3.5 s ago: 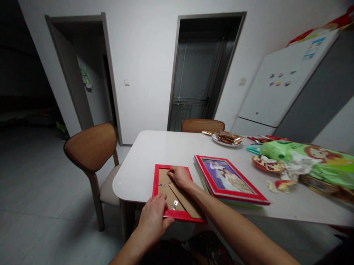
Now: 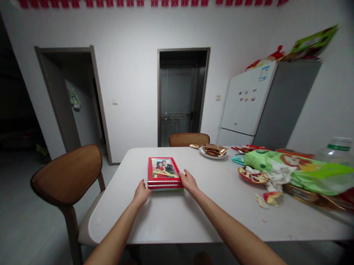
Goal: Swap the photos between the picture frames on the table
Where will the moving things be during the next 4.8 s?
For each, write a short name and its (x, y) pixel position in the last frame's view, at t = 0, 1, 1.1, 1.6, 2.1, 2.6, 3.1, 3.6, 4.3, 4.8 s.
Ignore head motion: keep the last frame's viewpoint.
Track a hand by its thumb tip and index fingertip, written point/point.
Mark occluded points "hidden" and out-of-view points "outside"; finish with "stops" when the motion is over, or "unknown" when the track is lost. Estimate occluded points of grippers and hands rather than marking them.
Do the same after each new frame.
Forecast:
red picture frame (couple in red dress and dark suit): (164, 169) (164, 176) (164, 176) (165, 171) (179, 186) (189, 243) (176, 233) (176, 233) (174, 232) (172, 229)
red picture frame (purple wedding photo): (165, 183) (165, 174) stops
brown backing board with stand: hidden hidden hidden hidden hidden (189, 244) (176, 232) (176, 233) (174, 230) (171, 231)
photo of couple in red dress and dark suit: (164, 168) (164, 174) (164, 174) (164, 169) (179, 183) hidden hidden hidden hidden hidden
left hand: (153, 189)/(147, 176) (153, 159)/(160, 179) (148, 153)/(159, 176) (153, 182)/(158, 192) (175, 190)/(175, 188) outside/(208, 263) outside/(206, 262) outside/(167, 255) outside/(168, 252) outside/(167, 244)
right hand: (181, 173)/(184, 169) (171, 167)/(168, 181) (171, 158)/(171, 177) (164, 186)/(163, 179) (178, 194)/(177, 178) (213, 228)/(201, 206) (195, 226)/(189, 213) (189, 222)/(185, 223) (156, 223)/(155, 223) (165, 207)/(165, 206)

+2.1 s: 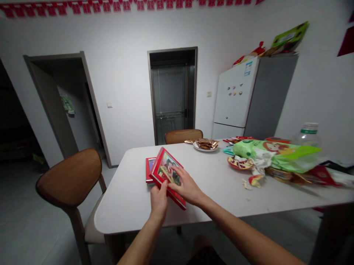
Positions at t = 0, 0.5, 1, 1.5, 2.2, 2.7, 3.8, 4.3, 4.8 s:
red picture frame (couple in red dress and dark suit): (170, 175) (180, 219) (171, 216) (171, 216) (169, 216) (168, 214) stops
brown backing board with stand: hidden (180, 219) (171, 215) (171, 216) (169, 214) (167, 216) (167, 210) stops
left hand: (167, 179)/(168, 178) (190, 263)/(195, 231) (189, 252)/(195, 234) (165, 263)/(164, 234) (166, 260)/(164, 231) (165, 260)/(164, 225) (164, 253)/(163, 231) (162, 253)/(162, 238) (166, 248)/(163, 220)
right hand: (170, 182)/(169, 169) (197, 204)/(190, 189) (187, 209)/(183, 199) (183, 206)/(180, 208) (154, 210)/(154, 210) (162, 196)/(162, 196) (172, 232)/(164, 228) (170, 229)/(166, 226) (176, 216)/(172, 204)

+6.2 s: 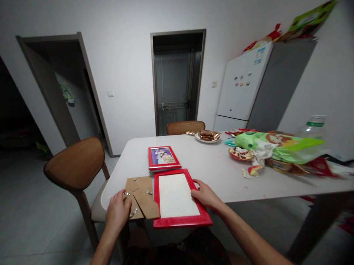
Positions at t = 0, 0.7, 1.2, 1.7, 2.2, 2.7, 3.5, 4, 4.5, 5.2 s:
photo of couple in red dress and dark suit: (177, 194) (165, 176) (159, 197) (160, 197) (158, 195) (157, 176) (184, 194) (181, 193) (182, 191) (177, 194)
left hand: (129, 199)/(128, 190) (167, 198)/(168, 183) (143, 209)/(141, 197) (153, 215)/(154, 198) (170, 219)/(170, 199) (152, 197)/(154, 182) (173, 215)/(170, 197) (178, 223)/(176, 205) (171, 216)/(172, 202) (181, 232)/(177, 207)
right hand: (194, 192)/(191, 179) (190, 186)/(191, 173) (196, 188)/(193, 183) (194, 190)/(193, 182) (171, 195)/(166, 186) (165, 185)/(163, 180) (191, 184)/(183, 178) (189, 182)/(184, 179) (190, 180)/(185, 176) (184, 186)/(186, 179)

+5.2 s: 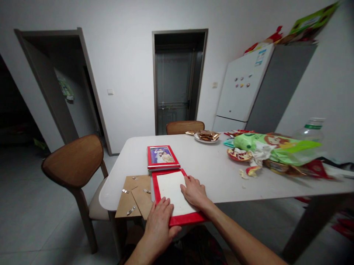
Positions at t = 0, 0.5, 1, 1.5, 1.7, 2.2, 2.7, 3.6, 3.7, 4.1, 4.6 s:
brown backing board with stand: (136, 195) (136, 195) (136, 195) (136, 195) (136, 195) (136, 195) (130, 194) (173, 193) stops
left hand: (178, 230)/(175, 206) (176, 229)/(176, 217) (172, 227)/(173, 218) (170, 227)/(172, 210) (170, 227)/(172, 211) (171, 228)/(172, 211) (127, 216)/(128, 200) (172, 216)/(172, 205) (170, 213)/(171, 206) (173, 223)/(169, 206) (172, 225)/(169, 206)
right hand: (183, 185)/(185, 179) (184, 187)/(184, 179) (183, 179)/(181, 173) (184, 183)/(179, 174) (184, 183)/(179, 176) (181, 187)/(179, 182) (135, 213)/(138, 200) (189, 207)/(180, 196) (188, 206)/(179, 196) (184, 203)/(178, 195) (184, 187)/(181, 188)

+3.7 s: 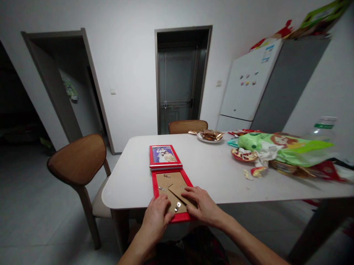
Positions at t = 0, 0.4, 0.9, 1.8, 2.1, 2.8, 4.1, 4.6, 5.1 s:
red picture frame (couple in red dress and dark suit): (174, 193) (174, 192) (175, 193) (175, 192) (175, 192) (175, 192) (177, 198) (178, 198) (196, 181)
brown backing board with stand: (174, 192) (173, 190) (175, 192) (175, 191) (175, 192) (174, 190) (177, 198) (178, 198) (194, 174)
left hand: (171, 212)/(172, 205) (174, 222)/(170, 205) (173, 224)/(170, 205) (172, 221)/(169, 200) (172, 221)/(169, 199) (172, 222)/(168, 199) (176, 234)/(171, 206) (181, 235)/(182, 211) (196, 205)/(193, 199)
right hand: (189, 205)/(181, 195) (185, 202)/(179, 194) (185, 186)/(183, 187) (187, 185)/(183, 186) (189, 187)/(183, 186) (178, 209)/(172, 209) (169, 177)/(171, 178) (178, 172)/(177, 172) (189, 188)/(180, 192)

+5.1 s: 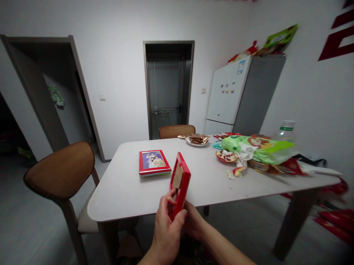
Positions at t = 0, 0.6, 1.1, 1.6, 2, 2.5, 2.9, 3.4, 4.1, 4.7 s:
red picture frame (couple in red dress and dark suit): (179, 185) (201, 177) (198, 179) stops
red picture frame (purple wedding photo): (153, 160) (153, 160) (153, 160) (153, 162) (151, 172) (164, 188) (161, 205) (162, 201) stops
left hand: (181, 210)/(178, 204) (192, 195)/(187, 181) (187, 193)/(182, 182) unknown
right hand: (177, 193)/(168, 197) (210, 171)/(210, 169) (203, 171)/(202, 167) (155, 176)/(152, 171) (155, 180)/(154, 172) (179, 175)/(172, 173) (176, 195)/(171, 188) (176, 196)/(172, 190) (167, 193)/(164, 190) (148, 193)/(148, 194)

